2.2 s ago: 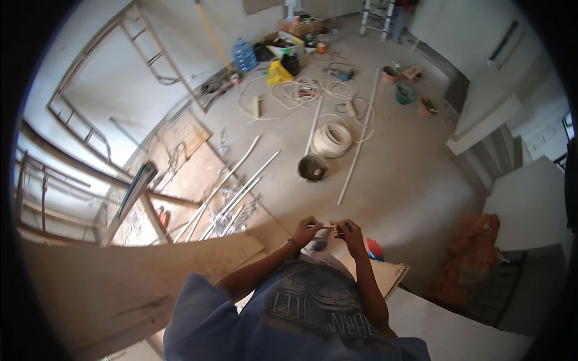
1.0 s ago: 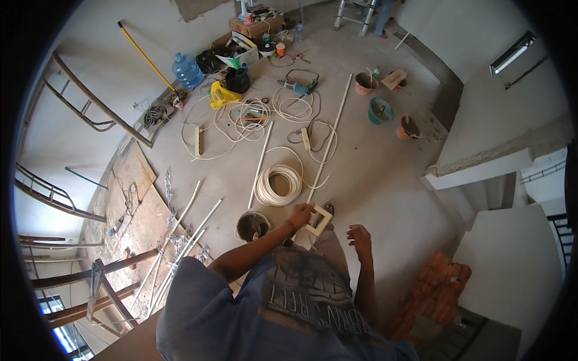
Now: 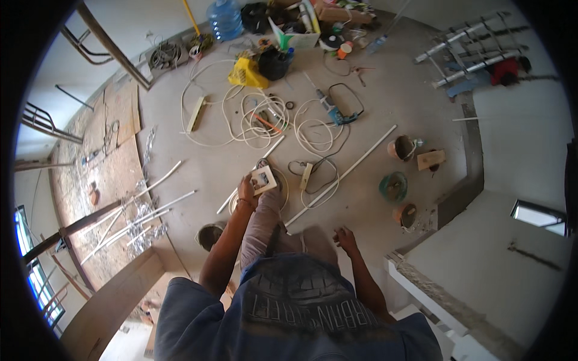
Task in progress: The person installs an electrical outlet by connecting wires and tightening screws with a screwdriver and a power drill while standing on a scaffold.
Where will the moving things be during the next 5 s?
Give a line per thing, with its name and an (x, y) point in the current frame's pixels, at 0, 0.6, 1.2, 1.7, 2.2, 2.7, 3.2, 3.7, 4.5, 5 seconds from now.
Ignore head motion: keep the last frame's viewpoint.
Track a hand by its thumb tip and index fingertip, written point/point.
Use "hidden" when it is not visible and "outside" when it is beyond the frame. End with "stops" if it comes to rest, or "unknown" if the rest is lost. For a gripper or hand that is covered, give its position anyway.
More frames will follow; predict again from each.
white square faceplate frame: (262, 180) (252, 162) (312, 153) (314, 145) (312, 156) (252, 152) hidden hidden hidden (128, 342)
green and black screwdriver: hidden hidden (279, 114) (279, 114) (275, 118) (269, 125) (176, 184) (119, 221) (110, 296) (137, 342)
left hand: (250, 172)/(254, 170) (239, 168)/(245, 169) (306, 165)/(309, 165) (310, 158)/(312, 155) (309, 168)/(313, 165) (264, 153)/(263, 155) (173, 186)/(195, 181) (107, 224)/(123, 215) (113, 290)/(116, 279) (135, 341)/(136, 328)
right hand: (339, 227)/(337, 230) (343, 142)/(344, 146) (290, 105)/(291, 105) (270, 115)/(268, 113) (278, 116)/(277, 114) (262, 112)/(265, 114) (134, 147)/(138, 157) (78, 92)/(76, 98) (81, 296)/(89, 296) (119, 348)/(123, 344)

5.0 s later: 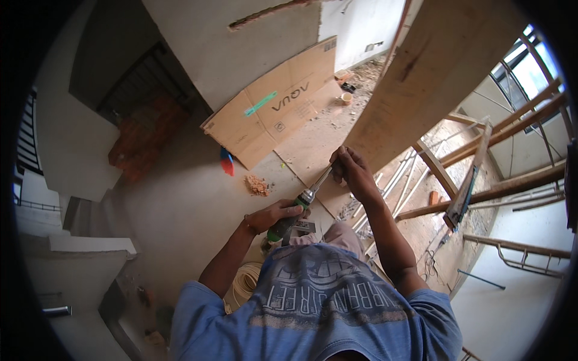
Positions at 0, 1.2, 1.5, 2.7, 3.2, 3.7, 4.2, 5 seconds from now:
white square faceplate frame: (303, 230) (297, 55) (338, 55) (434, 71) (429, 118) (436, 102) stops
green and black screwdriver: (296, 208) (291, 54) (322, 42) (380, 75) (387, 81) (406, 83) (370, 27) (354, 9)
left hand: (300, 207)/(307, 215) (294, 53)/(292, 63) (327, 39)/(325, 48) (426, 71)/(428, 76) (418, 118)/(422, 122) (422, 85)/(424, 87) (371, 29)/(372, 35) (353, 10)/(357, 17)
right hand: (343, 148)/(332, 162) (308, 38)/(297, 44) (333, 33)/(322, 38) (389, 72)/(388, 76) (398, 82)/(397, 91) (406, 81)/(403, 83) (376, 30)/(376, 29) (358, 11)/(360, 11)

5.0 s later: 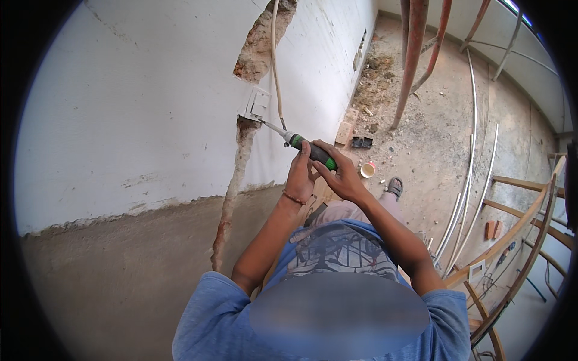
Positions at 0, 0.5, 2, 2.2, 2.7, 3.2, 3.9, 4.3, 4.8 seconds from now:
green and black screwdriver: (303, 147) (304, 145) (312, 107) (313, 107) (310, 109) (311, 103) (313, 102) (313, 98) (316, 98)
left hand: (302, 144)/(320, 144) (301, 141)/(317, 142) (310, 103)/(318, 106) (311, 104)/(319, 107) (313, 100)/(327, 104) (314, 102)/(324, 102) (320, 99)/(328, 96) (289, 124)/(278, 119) (278, 124)/(283, 136)
right hand: (318, 164)/(319, 143) (315, 162)/(316, 141) (328, 114)/(328, 101) (329, 109)/(329, 104) (328, 119)/(326, 106) (330, 109)/(328, 94) (332, 109)/(332, 98) (344, 89)/(340, 91) (348, 85)/(340, 95)

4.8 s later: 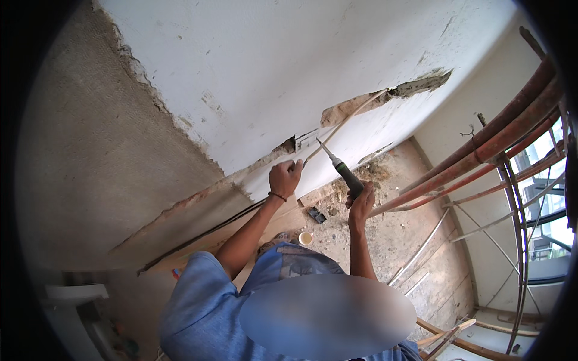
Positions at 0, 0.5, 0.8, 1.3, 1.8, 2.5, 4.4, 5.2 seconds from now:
green and black screwdriver: (343, 171) (339, 173) (336, 175) (341, 172) (332, 190) (279, 223) (279, 217) (275, 226)
white electrical switch module: (307, 140) (307, 140) (307, 140) (307, 140) (307, 140) (311, 146) (322, 155) (329, 150)
left hand: (303, 162)/(295, 172) (339, 174)/(344, 176) (338, 173)/(341, 173) (343, 175)/(345, 176) (333, 188)/(339, 185) (281, 228)/(286, 219) (284, 228)/(283, 219) (279, 235)/(281, 225)
right hand: (371, 182)/(357, 182) (357, 188)/(352, 187) (347, 192)/(347, 188) (357, 186)/(353, 184) (362, 179)/(363, 172) (299, 153)/(323, 136) (306, 168)/(331, 149) (324, 164)/(340, 138)

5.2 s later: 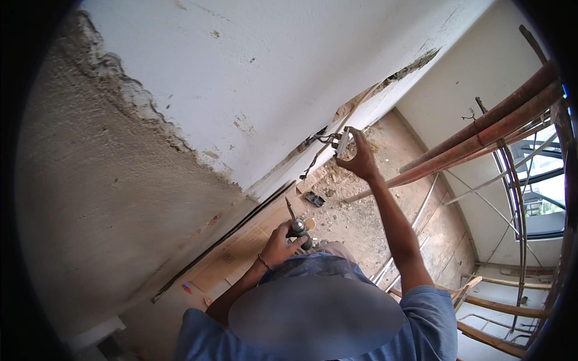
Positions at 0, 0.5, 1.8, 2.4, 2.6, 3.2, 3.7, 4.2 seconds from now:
green and black screwdriver: (299, 230) (287, 229) (400, 298) (415, 295) (390, 292) (354, 255) (365, 231) (392, 212)
white electrical switch module: (343, 144) (331, 155) stops
left hand: (306, 238)/(304, 227) (296, 238)/(292, 228) (388, 281)/(394, 273) (440, 274)/(434, 281) (399, 263)/(405, 268) (319, 233)/(320, 229) (330, 229)/(329, 225) (365, 221)/(361, 217)
right hand: (336, 158)/(349, 129) (320, 165)/(339, 146) (398, 304)/(390, 296) (416, 299)/(406, 275) (398, 295)/(379, 279) (359, 269)/(349, 243) (374, 240)/(356, 226) (398, 217)/(379, 212)

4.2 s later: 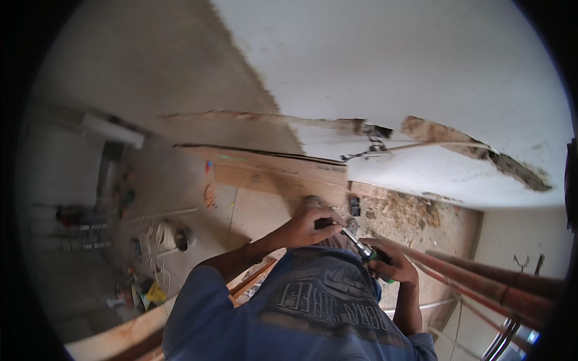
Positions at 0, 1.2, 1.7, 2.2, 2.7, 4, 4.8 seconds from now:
green and black screwdriver: (368, 254) (360, 240) (355, 227) (317, 207) (250, 200) (249, 199) (255, 200)
left hand: (338, 230)/(341, 224) (313, 205)/(325, 206) (315, 191)/(327, 191) (275, 160)/(291, 162) (218, 154)/(231, 160) (184, 125)/(179, 119) (167, 136)/(172, 137)
right hand: (370, 266)/(362, 242) (375, 252)/(365, 230) (369, 232)/(358, 212) (330, 219)/(330, 194) (253, 211)/(261, 192) (246, 212)/(256, 195) (252, 215)/(262, 195)

